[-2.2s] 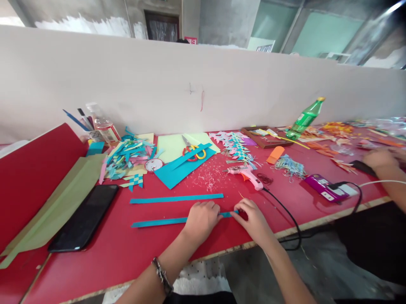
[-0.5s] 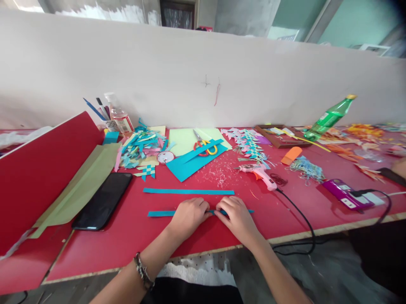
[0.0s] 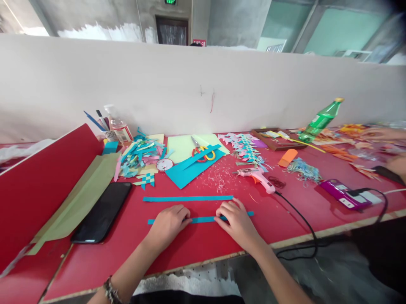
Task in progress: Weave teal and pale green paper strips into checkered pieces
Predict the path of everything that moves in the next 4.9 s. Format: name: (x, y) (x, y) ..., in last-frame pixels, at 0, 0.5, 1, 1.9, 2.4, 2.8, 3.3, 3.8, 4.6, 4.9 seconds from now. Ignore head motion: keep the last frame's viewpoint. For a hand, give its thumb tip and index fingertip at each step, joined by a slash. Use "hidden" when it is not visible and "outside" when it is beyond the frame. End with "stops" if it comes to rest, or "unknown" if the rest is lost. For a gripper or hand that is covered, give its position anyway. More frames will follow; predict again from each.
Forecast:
long teal paper strip: (201, 220) (199, 220) (197, 219) (199, 220) (196, 218) (196, 222) (174, 199) (184, 215) stops
left hand: (190, 220)/(188, 221) (185, 219)/(184, 221) (165, 220)/(163, 223) (154, 225)/(158, 224) (153, 225)/(157, 224) (152, 226)/(156, 225) (152, 182)/(155, 176) (175, 172)/(176, 182) (187, 187)/(185, 196) (190, 189)/(189, 199)
right hand: (218, 216)/(220, 220) (203, 217)/(206, 218) (223, 214)/(226, 217) (245, 213)/(247, 213) unknown

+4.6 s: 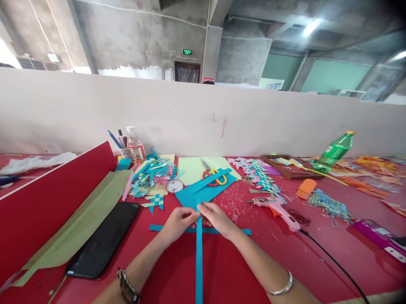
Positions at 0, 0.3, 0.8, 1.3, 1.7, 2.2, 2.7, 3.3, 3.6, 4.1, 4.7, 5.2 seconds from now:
long teal paper strip: (199, 252) (200, 252) (201, 247) (198, 251) (198, 253) (192, 255) (183, 247) (184, 246) (184, 244) (197, 219) (207, 203) (212, 198)
left hand: (202, 213)/(198, 224) (206, 216)/(203, 228) (209, 222)/(205, 234) (205, 214)/(200, 227) (205, 218)/(198, 230) (204, 216)/(203, 226) (204, 214)/(200, 226) (202, 213)/(199, 225) (204, 214)/(202, 228) (201, 212)/(196, 229) (202, 213)/(198, 230) (202, 214)/(203, 228)
right hand: (199, 204)/(204, 214) (200, 203)/(208, 212) (213, 191)/(212, 205) (202, 202)/(205, 213) (202, 201)/(202, 213) (198, 206)/(203, 217) (209, 195)/(215, 206) (200, 204)/(209, 215) (207, 197)/(213, 209) (207, 198)/(212, 211) (214, 190)/(218, 204) (222, 186)/(221, 198)

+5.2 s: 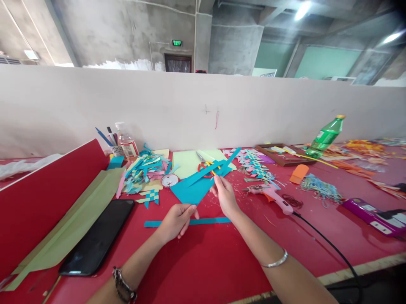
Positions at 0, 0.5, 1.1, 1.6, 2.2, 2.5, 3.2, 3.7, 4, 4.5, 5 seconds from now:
long teal paper strip: (206, 188) (208, 182) (194, 205) (188, 219) (195, 227) (203, 228) (205, 233) (197, 231) (194, 225) (187, 208) (177, 196)
left hand: (196, 205)/(198, 219) (197, 206)/(201, 219) (194, 205)/(193, 207) (191, 201)/(190, 206) (186, 195)/(190, 197) (182, 191)/(187, 192) (185, 194)/(188, 195) (175, 189)/(169, 202) (183, 195)/(184, 208) (193, 206)/(188, 218) (174, 189)/(169, 211)
right hand: (214, 176)/(215, 189) (201, 187)/(206, 199) (190, 208)/(200, 219) (188, 233)/(201, 240) (188, 210)/(189, 219) (190, 212)/(201, 216) (188, 206)/(191, 218) (185, 213)/(189, 227) (188, 211)/(189, 223) (194, 212)/(198, 220) (198, 206)/(206, 210)

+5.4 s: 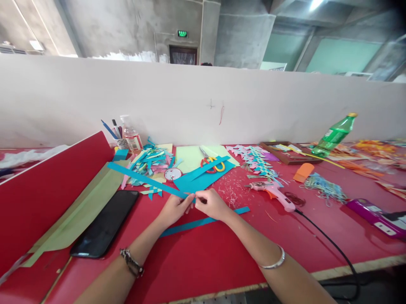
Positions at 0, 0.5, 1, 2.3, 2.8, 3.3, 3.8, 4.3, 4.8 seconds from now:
long teal paper strip: (170, 190) (127, 186) (193, 214) (192, 224) (187, 227) (184, 228) (190, 233) (194, 234) (180, 237)
left hand: (193, 194)/(190, 208) (167, 177)/(168, 189) (202, 231)/(204, 239) (199, 209)/(190, 222) (201, 205)/(198, 219) (195, 197)/(200, 206) (199, 198)/(199, 206) (201, 201)/(196, 212) (193, 192)/(193, 203)
right hand: (199, 201)/(202, 206) (201, 197)/(207, 203) (192, 201)/(197, 207) (203, 183)/(207, 192) (202, 185)/(207, 195) (203, 182)/(203, 193) (199, 185)/(196, 192) (200, 184)/(203, 191) (194, 192)/(196, 202)

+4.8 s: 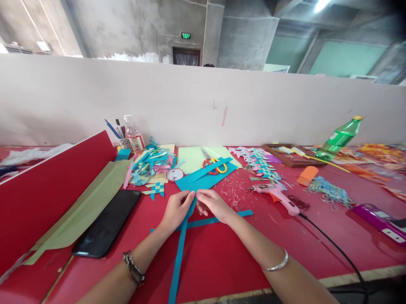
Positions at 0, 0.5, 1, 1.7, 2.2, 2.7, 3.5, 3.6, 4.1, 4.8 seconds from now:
long teal paper strip: (182, 239) (186, 241) (188, 242) (188, 238) (195, 238) (189, 235) (192, 235) (191, 233) (190, 230) (190, 225)

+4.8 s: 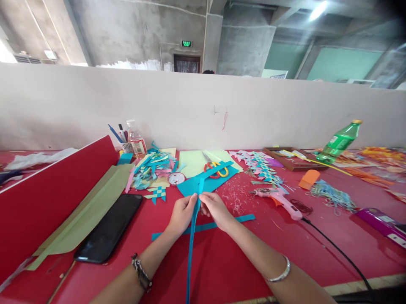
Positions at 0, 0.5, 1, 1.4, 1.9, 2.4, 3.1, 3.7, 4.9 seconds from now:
long teal paper strip: (192, 230) (195, 229) (198, 228) (195, 224) (195, 221) (200, 219) (195, 215) (196, 211) (194, 202)

